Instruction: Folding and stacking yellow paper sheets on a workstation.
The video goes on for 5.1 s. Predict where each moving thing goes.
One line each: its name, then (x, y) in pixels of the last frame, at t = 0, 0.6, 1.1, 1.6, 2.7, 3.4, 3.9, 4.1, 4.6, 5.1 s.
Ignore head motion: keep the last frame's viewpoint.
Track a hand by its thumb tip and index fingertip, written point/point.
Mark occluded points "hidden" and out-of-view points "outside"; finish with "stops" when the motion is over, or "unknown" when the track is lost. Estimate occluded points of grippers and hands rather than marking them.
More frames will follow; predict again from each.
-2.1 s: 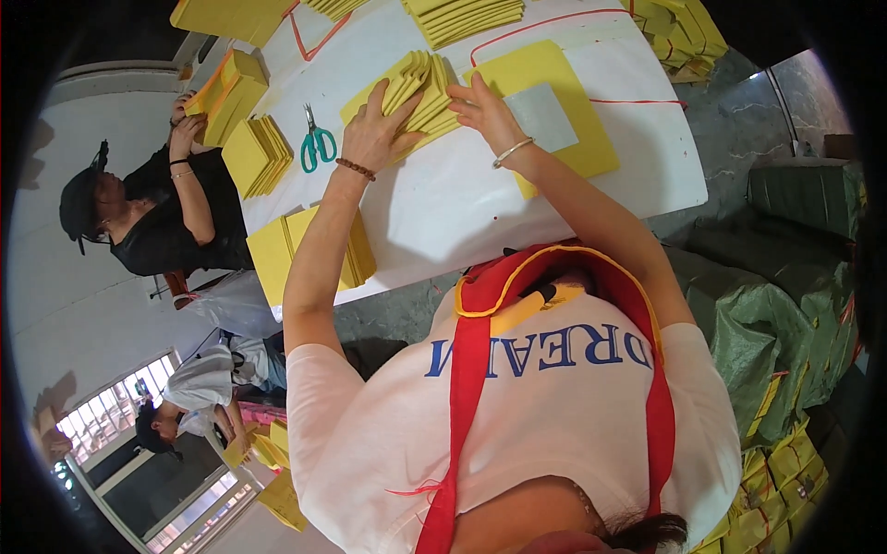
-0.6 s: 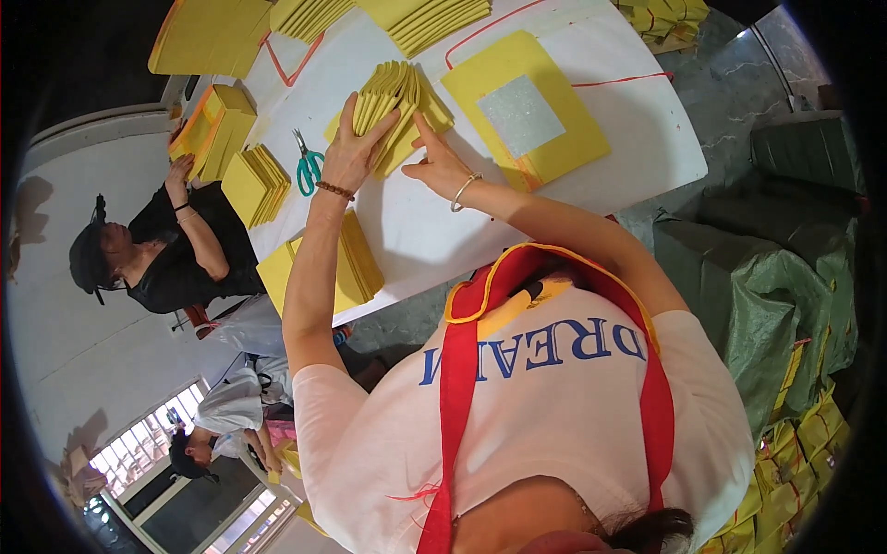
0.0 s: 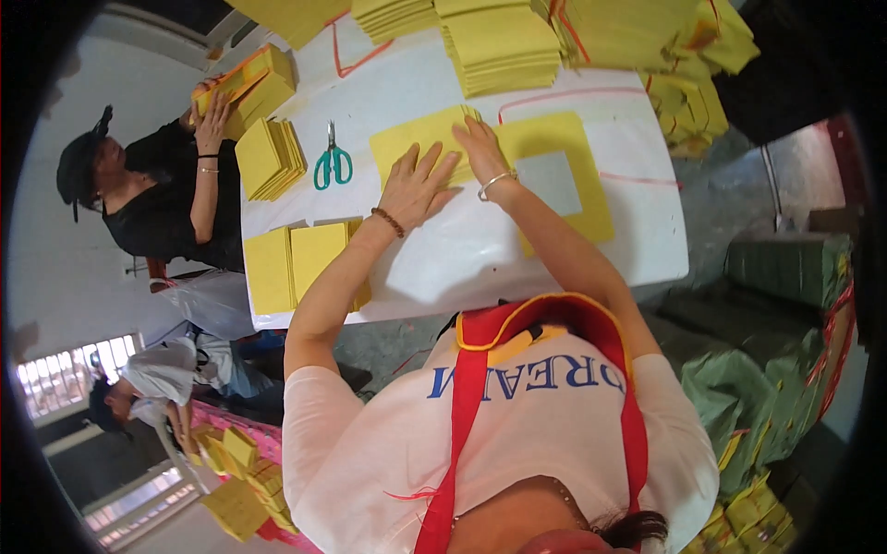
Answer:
stack of folded yellow paper: (427, 147) (407, 151) (384, 142) (380, 130) (367, 118) (331, 109) (352, 86) (359, 50) (379, 26) (381, 26)
left hand: (448, 189)/(458, 155) (397, 156)/(398, 164) (406, 183)/(386, 144) (417, 192)/(395, 145) (442, 182)/(377, 133) (413, 164)/(404, 139) (376, 115)/(383, 107) (368, 67)/(377, 62) (390, 43)/(377, 85) (385, 31)/(394, 65)
right hand: (458, 125)/(464, 112) (452, 150)/(475, 121) (467, 177)/(488, 111) (461, 180)/(467, 120) (487, 80)/(456, 82) (453, 162)/(444, 101) (454, 93)/(453, 95) (527, 114)/(522, 111) (606, 163)/(601, 155) (620, 155)/(614, 147)

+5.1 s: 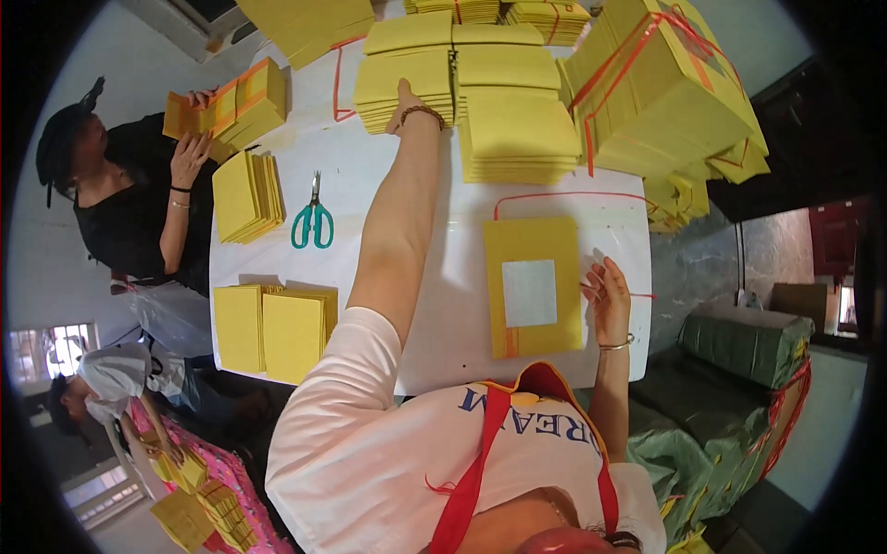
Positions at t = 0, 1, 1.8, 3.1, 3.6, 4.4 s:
stack of folded yellow paper: (403, 89) (428, 177) stops
yellow paper sheet with silver foil: hidden hidden (536, 290) (534, 284) (537, 309) (534, 295)
left hand: (400, 79)/(400, 116) (497, 274)/(478, 242) (510, 348)/(515, 334) (507, 317)/(505, 316) (485, 321)/(508, 311) (491, 288)/(482, 294)
right hand: (607, 273)/(603, 259) (570, 304)/(573, 284) (573, 312)/(565, 306) (565, 318)/(566, 303) (572, 324)/(572, 310) (563, 301)/(574, 277)

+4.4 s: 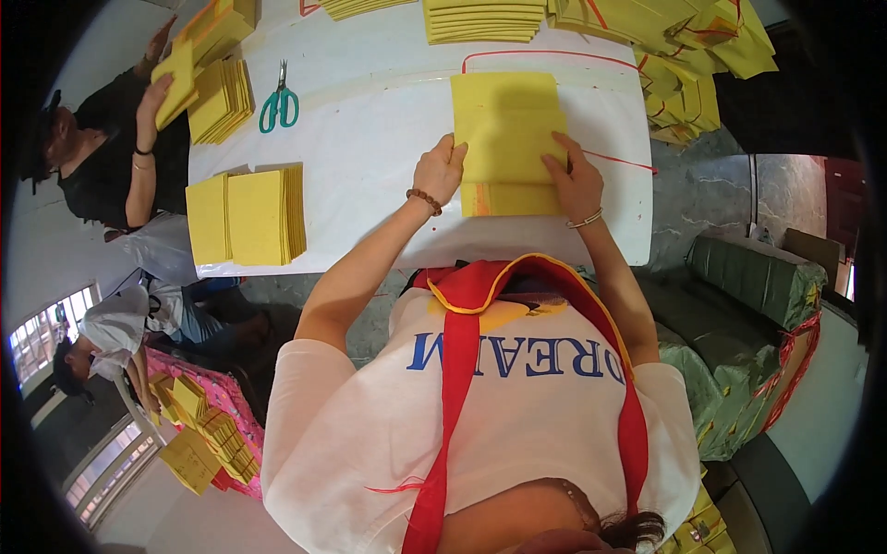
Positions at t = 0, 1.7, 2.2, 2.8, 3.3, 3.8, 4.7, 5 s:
yellow paper sheet with silver foil: (510, 147) (508, 143) (509, 141) (394, 110) stops
yellow paper sheet with silver foil: hidden hidden hidden (508, 142) (509, 140) (507, 138) (509, 129) (517, 180)
left hand: (463, 145)/(455, 155) (518, 168)/(525, 135) (509, 165)/(522, 140) (413, 137)/(403, 111) (483, 207)/(486, 190) (475, 188)/(476, 186) (464, 170)/(477, 149) (461, 196)/(481, 188)
right hand: (546, 159)/(558, 134) (509, 202)/(528, 158) (563, 175)/(575, 139) (532, 216)/(530, 187) (533, 208)/(531, 187) (530, 214)/(534, 181) (547, 176)/(546, 158) (560, 208)/(546, 188)

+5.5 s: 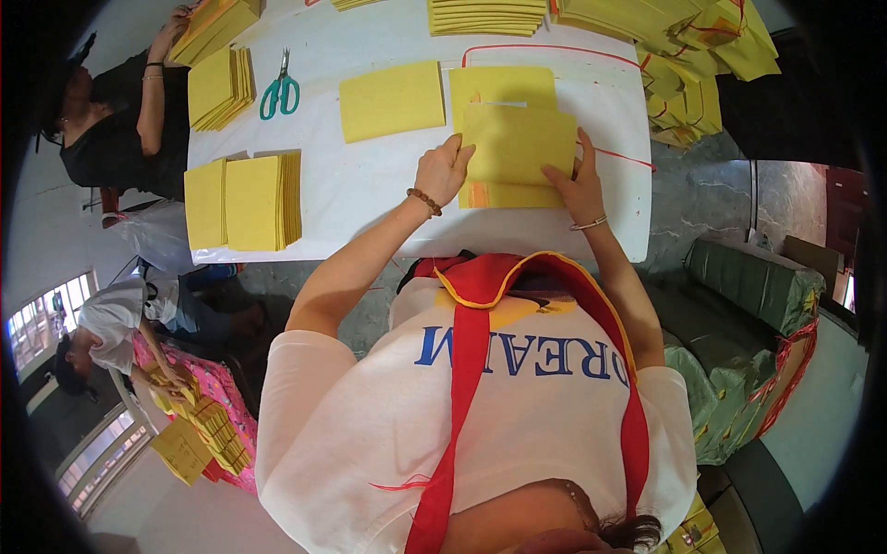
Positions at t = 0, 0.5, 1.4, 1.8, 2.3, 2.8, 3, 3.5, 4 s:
yellow paper sheet with silver foil: (518, 144) (511, 148) (508, 149) (511, 147) (515, 134) (390, 99) stops
left hand: (471, 150)/(460, 152) (466, 155)/(458, 152) (523, 176)/(530, 144) (519, 183)/(531, 148) (511, 159)/(531, 132) (389, 127)/(406, 99) (392, 127)/(406, 97) (412, 135)/(401, 100) (440, 131)/(432, 108)
right hand: (549, 164)/(560, 138) (541, 161)/(554, 135) (536, 161)/(551, 132) (514, 195)/(535, 155) (550, 191)/(556, 174) (541, 191)/(545, 179) (542, 191)/(544, 178) (542, 193)/(545, 178) (540, 205)/(542, 177)

